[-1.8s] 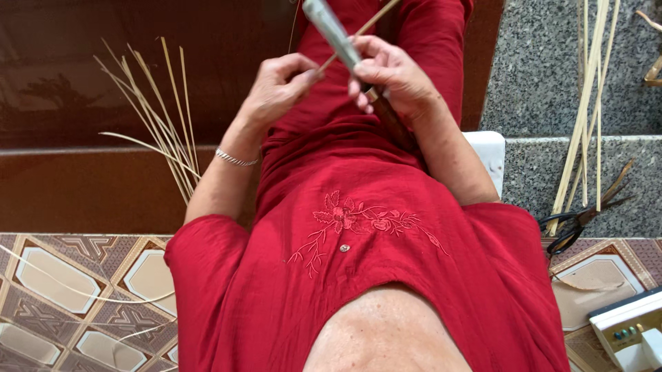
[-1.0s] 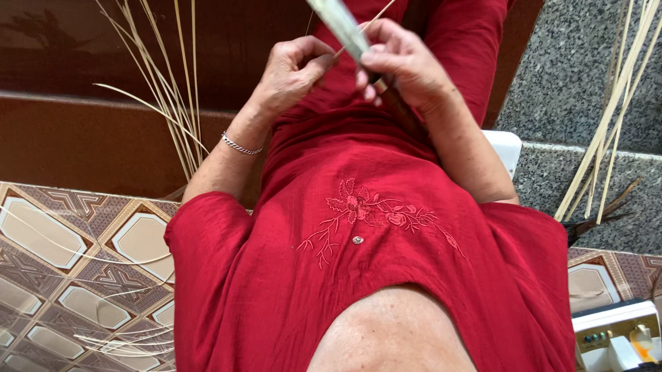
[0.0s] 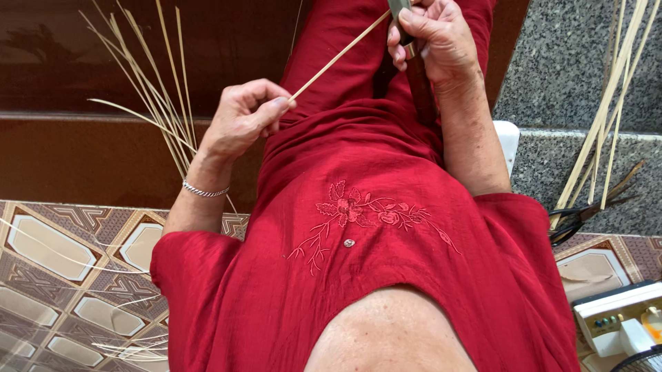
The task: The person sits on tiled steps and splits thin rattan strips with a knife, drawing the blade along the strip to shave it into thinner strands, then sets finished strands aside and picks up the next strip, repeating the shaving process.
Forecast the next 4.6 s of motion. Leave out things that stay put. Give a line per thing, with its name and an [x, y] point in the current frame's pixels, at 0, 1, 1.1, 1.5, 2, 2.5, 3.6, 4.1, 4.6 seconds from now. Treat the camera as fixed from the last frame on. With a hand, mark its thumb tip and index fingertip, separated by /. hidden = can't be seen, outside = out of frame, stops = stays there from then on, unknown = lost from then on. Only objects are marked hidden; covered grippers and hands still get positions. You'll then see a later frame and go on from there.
wooden-handled knife: [409, 43] [368, 58] [378, 53] [415, 33] [431, 26] [366, 60] [431, 29] [479, 12] outside
thin rattan strip: [300, 93] [332, 48] [325, 52] [279, 83] [240, 86] [334, 48] [257, 96] [215, 111] [102, 135]
left hand: [283, 100]/[289, 103] [321, 54]/[322, 56] [314, 58]/[316, 63] [261, 92]/[265, 97] [224, 96]/[231, 93] [327, 56]/[324, 58] [242, 111]/[243, 108] [197, 124]/[199, 121] [97, 146]/[97, 146]
right hand: [407, 10]/[402, 15] [367, 32]/[371, 21] [374, 26]/[378, 16] outside/[413, 14] outside [359, 37]/[362, 22] outside unknown

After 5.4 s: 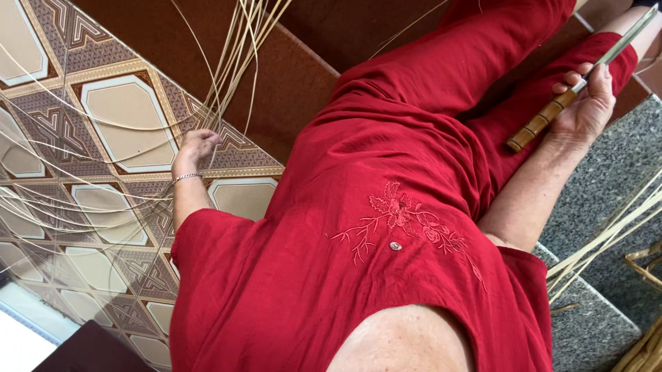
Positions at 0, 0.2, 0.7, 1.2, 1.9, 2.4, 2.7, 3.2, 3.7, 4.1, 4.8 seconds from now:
wooden-handled knife: [577, 87] [581, 89] [577, 106] [575, 116] [552, 124] [598, 134] [541, 146] [512, 144] [506, 137] [528, 150] [508, 144]
thin rattan strip: [405, 29] [405, 29] [405, 29] outside [506, 59] [474, 84] [472, 78] [464, 61] [456, 64] [467, 66] [464, 61]
left hand: [222, 129]/[228, 130] [223, 130]/[227, 130] [347, 5]/outside outside [492, 75]/[495, 82] [440, 93]/[451, 96] [455, 91]/[461, 95] [445, 85]/[450, 90] [439, 92]/[443, 97] [433, 97]/[441, 99] [433, 93]/[442, 97]
right hand: [621, 40]/[608, 43] [626, 41]/[615, 42] [643, 51]/[627, 35] [636, 72]/[623, 67] [586, 99]/[615, 47] [653, 102]/[620, 114] [572, 123]/[585, 86] [534, 120]/[561, 77] [531, 112]/[563, 67] [566, 125]/[579, 72] [537, 121]/[564, 70]

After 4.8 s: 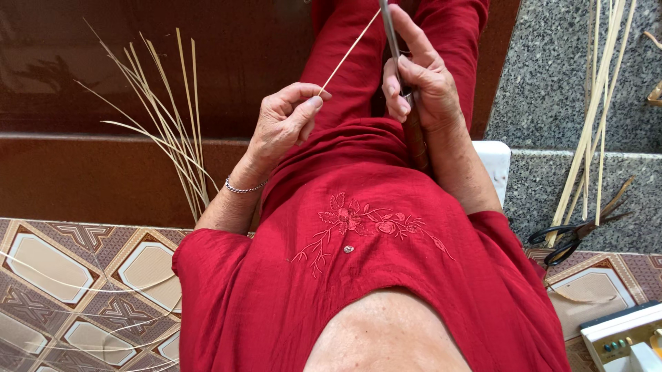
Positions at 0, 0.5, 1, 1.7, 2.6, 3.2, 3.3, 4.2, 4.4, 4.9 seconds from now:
wooden-handled knife: [403, 91] [398, 94] [423, 72] [397, 91] [401, 76] [374, 100] [371, 110] [386, 94] [395, 86] [414, 76]
thin rattan strip: [352, 49] [348, 48] [345, 48] [349, 84] [344, 83] [341, 71] [354, 54] [340, 89] [333, 89] [305, 92]
left hand: [317, 101]/[327, 98] [317, 100]/[327, 99] [315, 104]/[326, 110] [321, 126]/[325, 137] [306, 141]/[309, 154] [333, 84]/[340, 82] [337, 85]/[344, 84] [315, 116]/[321, 110] [298, 124]/[302, 117] [254, 124]/[258, 120]
right hand: [403, 61]/[396, 11] [397, 69]/[384, 18] [422, 49]/outside [389, 75]/[400, 10] [393, 46]/[380, 8] [364, 75]/[350, 33] [357, 91]/[345, 52] [374, 64]/[374, 54] [385, 55]/[385, 41] [412, 37]/[408, 66]

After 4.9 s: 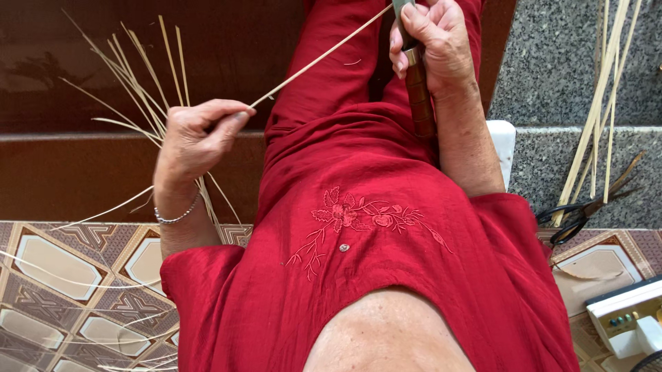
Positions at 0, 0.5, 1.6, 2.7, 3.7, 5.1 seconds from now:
wooden-handled knife: [412, 52] [422, 46] [413, 53] [409, 54] [418, 39] [417, 52]
thin rattan strip: [295, 76] [259, 83] [299, 70] [268, 93] [233, 82] [291, 50]
left hand: [243, 114]/[248, 109] [209, 99]/[217, 92] [273, 91]/[274, 88] [240, 112]/[242, 109] [164, 67]/[165, 51] [276, 59]/[271, 55]
right hand: [409, 9]/[405, 41] [424, 0]/[417, 18] [417, 6]/outside [403, 8]/[398, 9] outside/[410, 17] [418, 5]/[409, 29]

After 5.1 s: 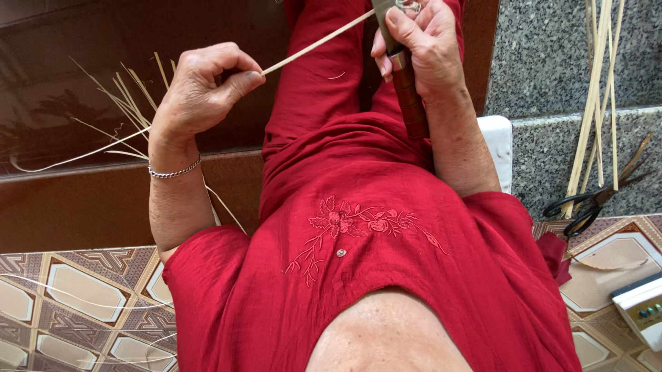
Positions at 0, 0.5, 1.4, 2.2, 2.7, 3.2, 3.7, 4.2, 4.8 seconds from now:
wooden-handled knife: [397, 56] [412, 42] [389, 57] [447, 45] [390, 69] [421, 63] [455, 56] [498, 56] [505, 57]
thin rattan strip: [275, 67] [256, 79] [345, 28] [300, 38] [269, 54] [340, 39] [310, 47] [282, 47] [304, 48]
left hand: [263, 77]/[258, 74] [243, 92]/[240, 87] [339, 36]/[338, 26] [292, 44]/[289, 44] [360, 23]/[354, 19] [334, 44]/[328, 41] [300, 54]/[296, 53] [266, 53]/[261, 50] [305, 57]/[310, 32]
right hand: [392, 12]/[387, 35] outside/[396, 31] [392, 11]/[396, 4] outside/[442, 24] [392, 25]/[398, 12] [426, 16]/[420, 37] [467, 5]/[453, 33] [515, 18]/[496, 37] [527, 18]/[508, 33]

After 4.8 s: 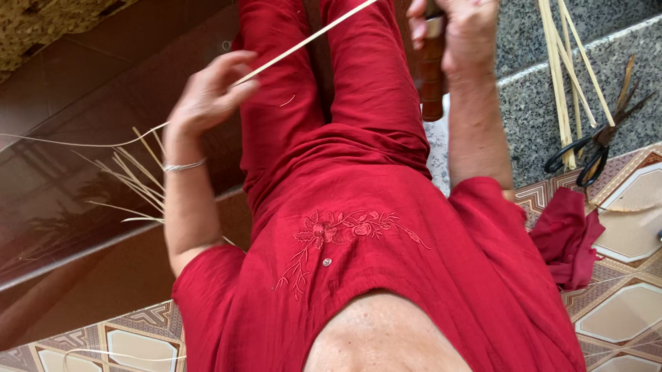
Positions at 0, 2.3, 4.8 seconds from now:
wooden-handled knife: [433, 25] [517, 14] [318, 32]
thin rattan strip: [244, 79] [246, 57] hidden
left hand: [252, 85]/[251, 61] [245, 62]/[240, 60] unknown
right hand: outside/[428, 2] outside [291, 0]/outside

